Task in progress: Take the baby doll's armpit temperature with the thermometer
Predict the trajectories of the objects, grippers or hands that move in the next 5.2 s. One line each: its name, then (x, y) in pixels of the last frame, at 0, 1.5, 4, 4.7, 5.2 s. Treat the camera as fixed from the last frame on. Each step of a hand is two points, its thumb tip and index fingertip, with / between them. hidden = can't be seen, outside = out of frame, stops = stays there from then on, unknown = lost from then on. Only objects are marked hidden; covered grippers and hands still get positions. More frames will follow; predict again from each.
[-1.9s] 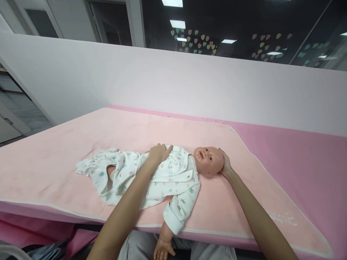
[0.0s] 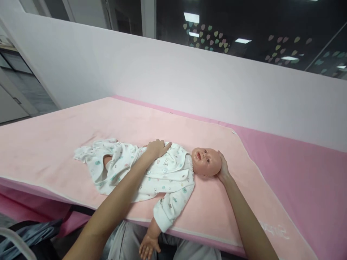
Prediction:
left hand: (171, 143)/(163, 147) (168, 145)/(162, 149) (168, 143)/(162, 136) (176, 147)/(176, 145) (175, 145)/(176, 145)
right hand: (219, 150)/(202, 153) (218, 152)/(214, 148) (221, 157)/(215, 157) (183, 157)/(181, 157) (203, 149)/(199, 146)

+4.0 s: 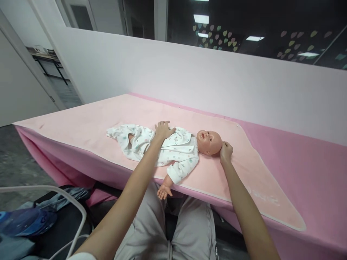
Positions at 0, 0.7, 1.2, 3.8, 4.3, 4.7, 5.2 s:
thermometer with blue end: hidden hidden (196, 129) (203, 169) (203, 169) (203, 169) hidden
left hand: (176, 128)/(171, 123) (183, 127)/(183, 127) (183, 126)/(183, 128) unknown
right hand: (222, 140)/(216, 141) (188, 138)/(187, 139) (205, 129)/(202, 127) (192, 128)/(194, 127) (198, 130)/(196, 127) unknown

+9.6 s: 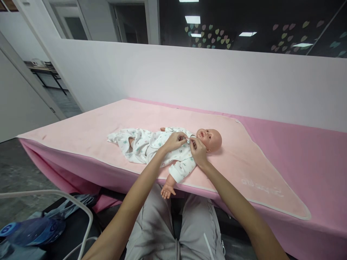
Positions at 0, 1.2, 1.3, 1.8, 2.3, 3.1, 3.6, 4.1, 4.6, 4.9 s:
left hand: (187, 140)/(189, 141) (186, 138)/(188, 139) (184, 137)/(186, 139) (175, 150)/(177, 143) (175, 145)/(176, 144) (174, 142)/(175, 142) (163, 146)/(165, 142) (161, 148)/(163, 146) stops
right hand: (192, 141)/(189, 140) (190, 143)/(188, 140) (192, 142)/(189, 139) (177, 143)/(173, 141) (178, 144)/(174, 143) (177, 145)/(172, 141) (167, 147)/(164, 144) (165, 147)/(164, 147) stops

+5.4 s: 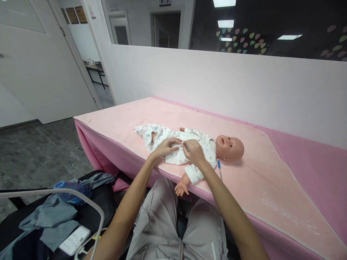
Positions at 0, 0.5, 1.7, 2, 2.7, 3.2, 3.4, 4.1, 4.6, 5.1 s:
thermometer with blue end: (220, 170) (220, 170) (220, 174) (231, 168) (291, 147) (216, 168) (290, 171) (233, 166) (215, 172) (224, 166)
left hand: (180, 148)/(183, 144) (181, 147)/(184, 145) (186, 137)/(186, 141) (185, 135)/(187, 138) stops
right hand: (183, 145)/(182, 146) (184, 145)/(182, 146) (224, 182)/(222, 177) (237, 164)/(238, 160) (267, 144)/(257, 148) (239, 146)/(240, 142) (239, 152)/(236, 145) (237, 157)/(232, 159) (225, 168)/(222, 185) (225, 171)/(218, 167)

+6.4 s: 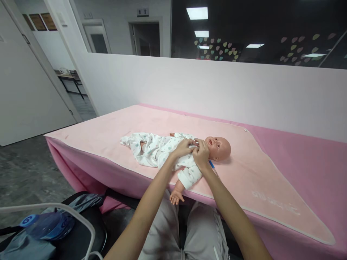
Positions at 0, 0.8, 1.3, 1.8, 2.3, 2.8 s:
left hand: (195, 148)/(198, 145) (195, 148)/(198, 145) (198, 147)/(199, 140) (197, 146)/(200, 142) (196, 145)/(196, 135) (195, 144)/(196, 138)

